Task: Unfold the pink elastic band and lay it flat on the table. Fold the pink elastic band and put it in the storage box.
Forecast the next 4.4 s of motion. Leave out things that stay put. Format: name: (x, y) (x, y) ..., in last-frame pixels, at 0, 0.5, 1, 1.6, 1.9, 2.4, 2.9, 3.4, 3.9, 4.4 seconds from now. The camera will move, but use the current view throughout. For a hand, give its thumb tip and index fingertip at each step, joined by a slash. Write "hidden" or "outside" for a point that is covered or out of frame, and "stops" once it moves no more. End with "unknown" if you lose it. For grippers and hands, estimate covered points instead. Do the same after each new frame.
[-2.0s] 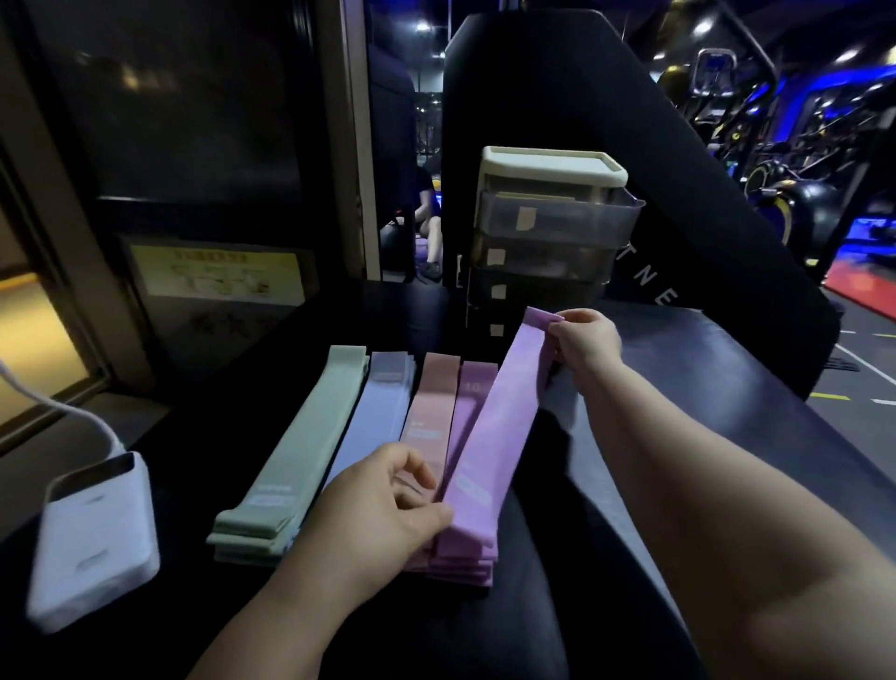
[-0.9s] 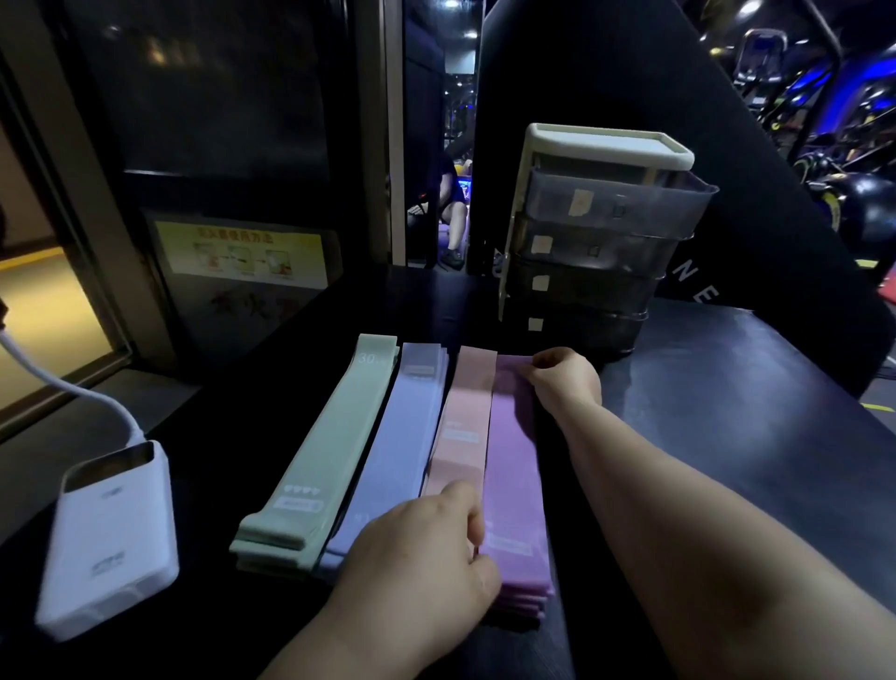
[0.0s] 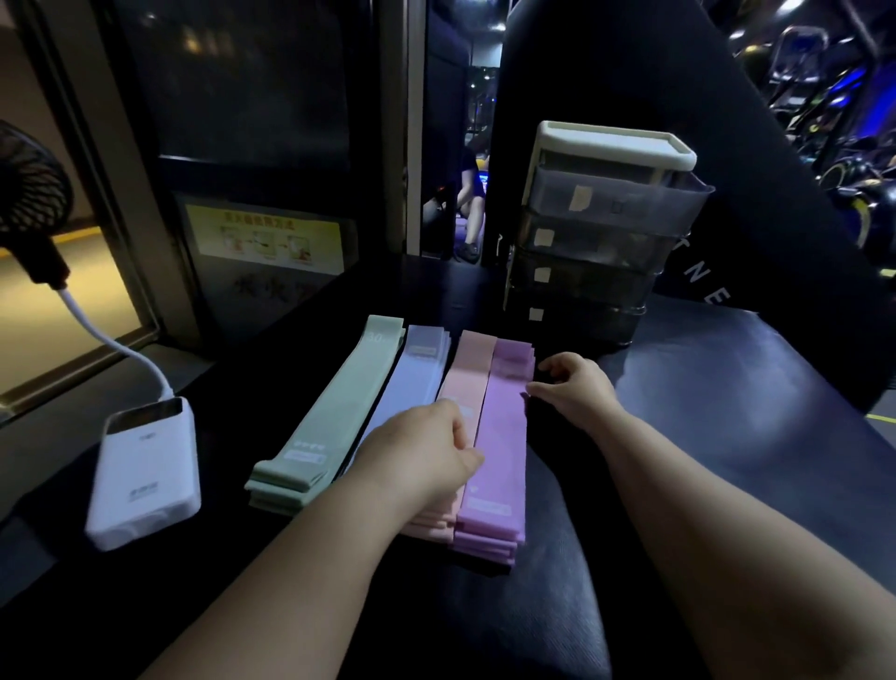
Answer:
four-drawer storage box with white top: (595, 238) (595, 238) (595, 238) (598, 233) (599, 233) (630, 244) (735, 276) (768, 301) (765, 305) (757, 313)
translucent gray plastic drawer: (616, 200) (616, 200) (616, 200) (611, 200) (612, 201) (645, 215) (761, 253) (796, 284) (795, 285) (837, 277)
translucent gray plastic drawer: (594, 244) (594, 244) (594, 244) (592, 245) (592, 247) (621, 262) (718, 305) (748, 335) (748, 338) (765, 332)
left hand: (475, 439)/(459, 442) (519, 359)/(502, 349) (529, 335)/(484, 295) (538, 329)/(507, 276) (539, 326)/(522, 298) (563, 338)/(537, 311) (633, 385)/(605, 364) (653, 421)/(616, 375) (641, 424)/(619, 382) (606, 443)/(581, 404)
right hand: (526, 389)/(537, 371) (564, 370)/(573, 361) (610, 346)/(654, 328) (598, 337)/(617, 300) (595, 339)/(613, 308) (622, 357)/(641, 321) (715, 418)/(732, 362) (751, 458)/(752, 393) (747, 464)/(763, 403) (756, 500)/(783, 483)

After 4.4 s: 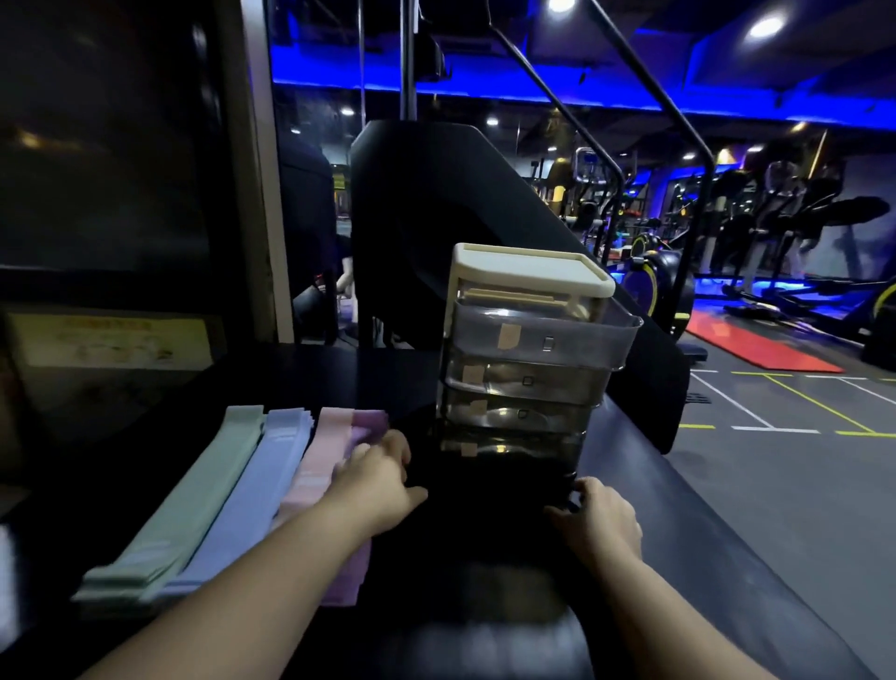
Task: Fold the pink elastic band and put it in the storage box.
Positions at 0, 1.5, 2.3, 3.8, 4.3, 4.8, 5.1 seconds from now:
stack of purple elastic bands: (356, 498) (345, 496) (424, 508) (560, 562) (507, 562) (462, 548) (467, 556)
left hand: (427, 484)/(406, 456) (321, 559)/(336, 548) (480, 589)/(471, 538) (460, 541)/(448, 550) (458, 541)/(453, 547) (453, 520)/(448, 537) (449, 513)/(436, 538)
right hand: (549, 506)/(569, 488) (341, 575)/(350, 560) (498, 544)/(487, 548) (669, 532)/(676, 525) (514, 509)/(521, 488) (448, 535)/(471, 513) (478, 524)/(458, 522)

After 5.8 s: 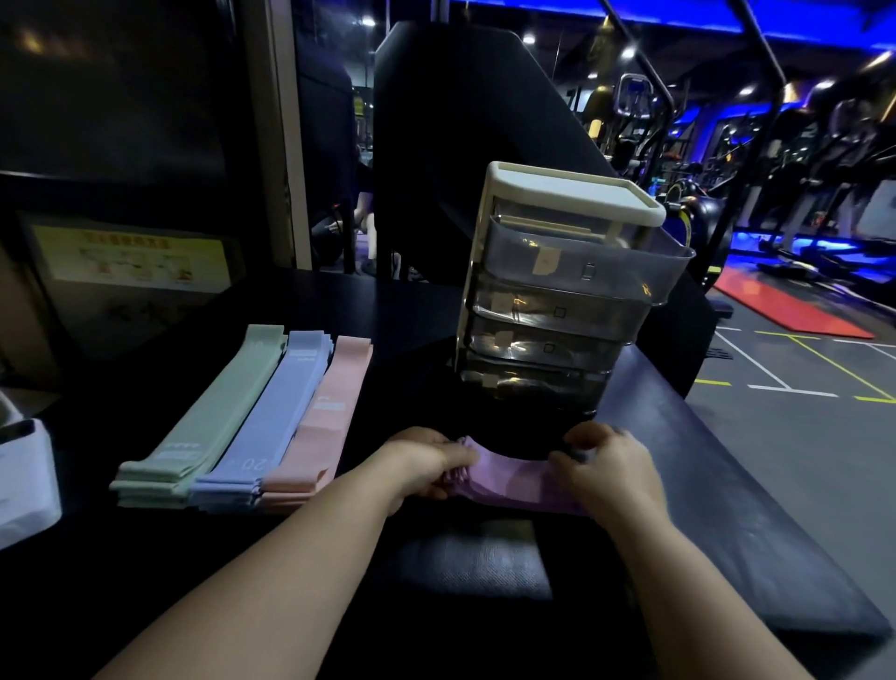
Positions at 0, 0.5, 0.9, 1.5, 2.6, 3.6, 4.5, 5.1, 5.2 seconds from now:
stack of purple elastic bands: (515, 480) (516, 478) (518, 472) (521, 469) (599, 203) (570, 272) (572, 244) stops
translucent gray plastic drawer: (584, 264) (584, 264) (584, 264) (584, 264) (584, 264) (584, 264) (576, 247) (578, 240) (577, 239)
left hand: (478, 452)/(468, 461) (472, 460)/(473, 460) (468, 468)/(466, 439) (469, 482)/(468, 445) (548, 197)/(551, 173) (537, 224)/(517, 183) (550, 240)/(539, 175) (547, 229)/(533, 182) (543, 226)/(533, 184)
right hand: (552, 453)/(565, 438) (558, 494)/(567, 489) (557, 499)/(572, 466) (573, 485)/(565, 463) (659, 222)/(665, 196) (624, 236)/(635, 234) (602, 257)/(634, 203) (628, 250)/(634, 207) (625, 246)/(632, 213)

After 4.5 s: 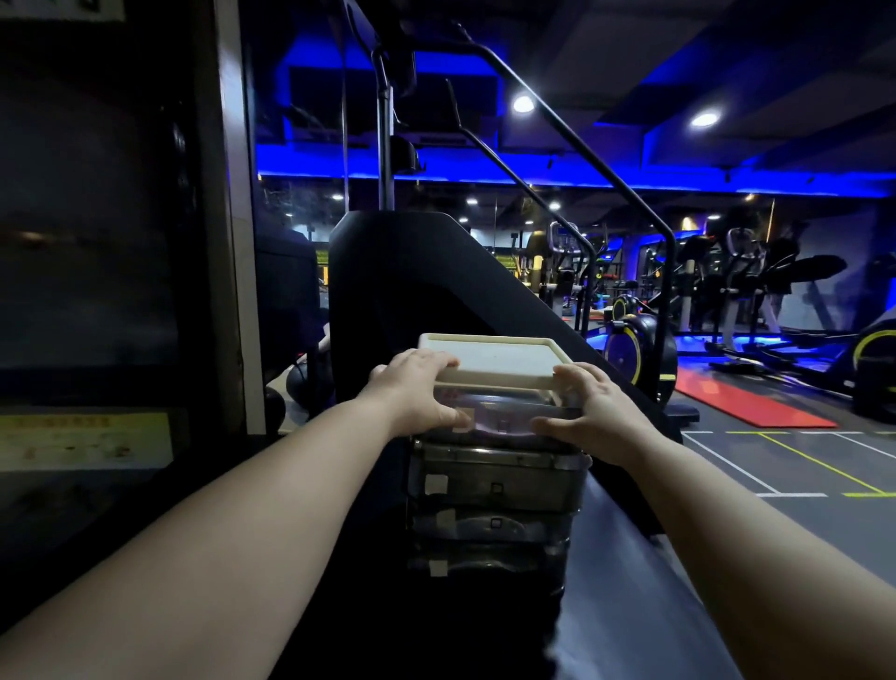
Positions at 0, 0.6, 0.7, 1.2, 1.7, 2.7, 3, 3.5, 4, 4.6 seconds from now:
stack of pink elastic bands: hidden hidden hidden hidden hidden (223, 657) (206, 678) (213, 668) (256, 661) outside
left hand: (473, 417)/(457, 352) (472, 402)/(454, 358) (467, 399)/(454, 360) (455, 390)/(455, 360) (455, 391)/(451, 352) outside outside outside outside outside
right hand: (529, 424)/(551, 366) (553, 414)/(552, 371) (550, 411)/(550, 377) (549, 401)/(551, 379) (551, 406)/(551, 367) outside outside outside outside/(333, 670) outside

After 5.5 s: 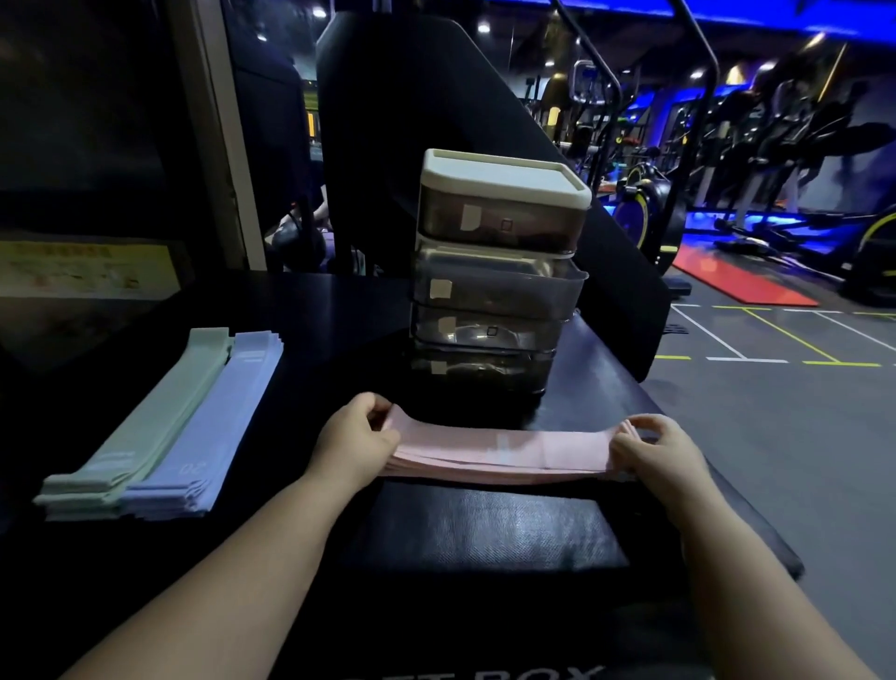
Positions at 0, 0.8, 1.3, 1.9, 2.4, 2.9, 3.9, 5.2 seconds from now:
stack of pink elastic bands: (504, 453) (465, 456) (380, 441) (366, 442) (423, 451) (431, 444) (442, 431) (491, 228)
left hand: (388, 431)/(392, 409) (401, 437)/(395, 401) (401, 438)/(382, 420) (417, 419)/(384, 439) (405, 426)/(365, 414) (406, 444)/(391, 419) (407, 445)/(404, 420) (451, 254)/(434, 244)
right hand: (613, 442)/(616, 436) (554, 410)/(563, 388) (416, 426)/(432, 396) (403, 438)/(421, 429) (492, 433)/(518, 454) (494, 463)/(501, 441) (503, 455)/(498, 434) (536, 271)/(553, 250)

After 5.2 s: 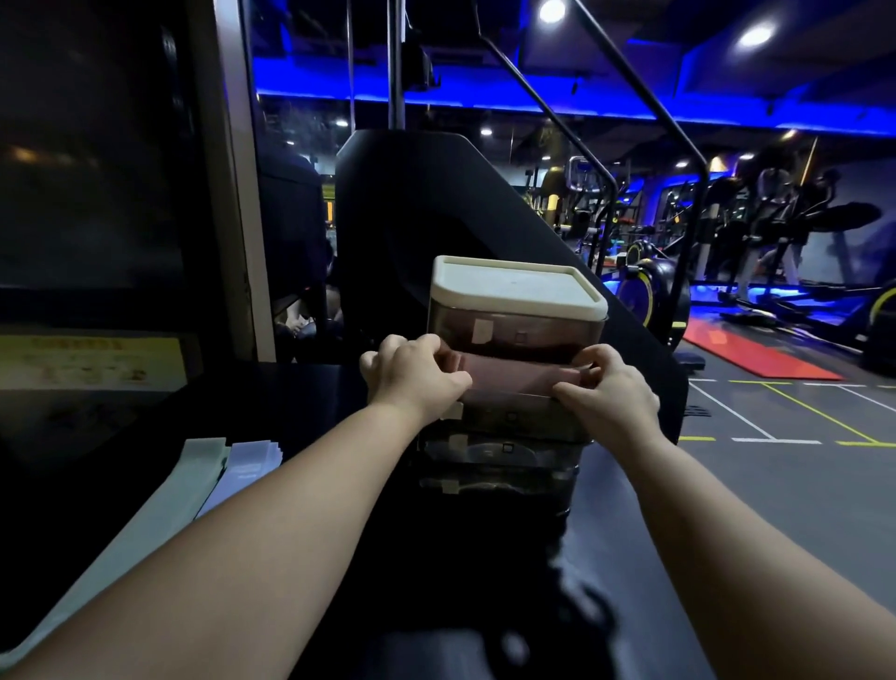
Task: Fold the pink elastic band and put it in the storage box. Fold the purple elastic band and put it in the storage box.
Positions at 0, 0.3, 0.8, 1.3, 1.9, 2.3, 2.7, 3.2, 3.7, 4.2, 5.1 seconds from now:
stack of pink elastic bands: (514, 380) (510, 383) (510, 413) (504, 383) stops
translucent gray plastic drawer: (510, 414) (510, 414) (512, 410) (513, 406) (510, 383) (511, 381) (512, 378) (511, 381) (498, 382) stops
left hand: (464, 367)/(445, 355) (468, 372)/(455, 366) (476, 375)/(429, 341) (502, 382)/(421, 299) (482, 376)/(429, 316) (479, 369)/(427, 309) (477, 363)/(431, 316) (475, 367)/(432, 320) (422, 399)/(417, 367) (201, 536)/(203, 524) (82, 637)/(141, 617)
right hand: (555, 384)/(572, 361) (554, 381)/(563, 367) (549, 383)/(564, 370) (532, 418)/(565, 339) (533, 396)/(575, 341) (562, 394)/(578, 349) (559, 383)/(594, 351) (558, 385)/(588, 359) (507, 396)/(526, 370) (280, 567)/(281, 542) outside/(154, 623)

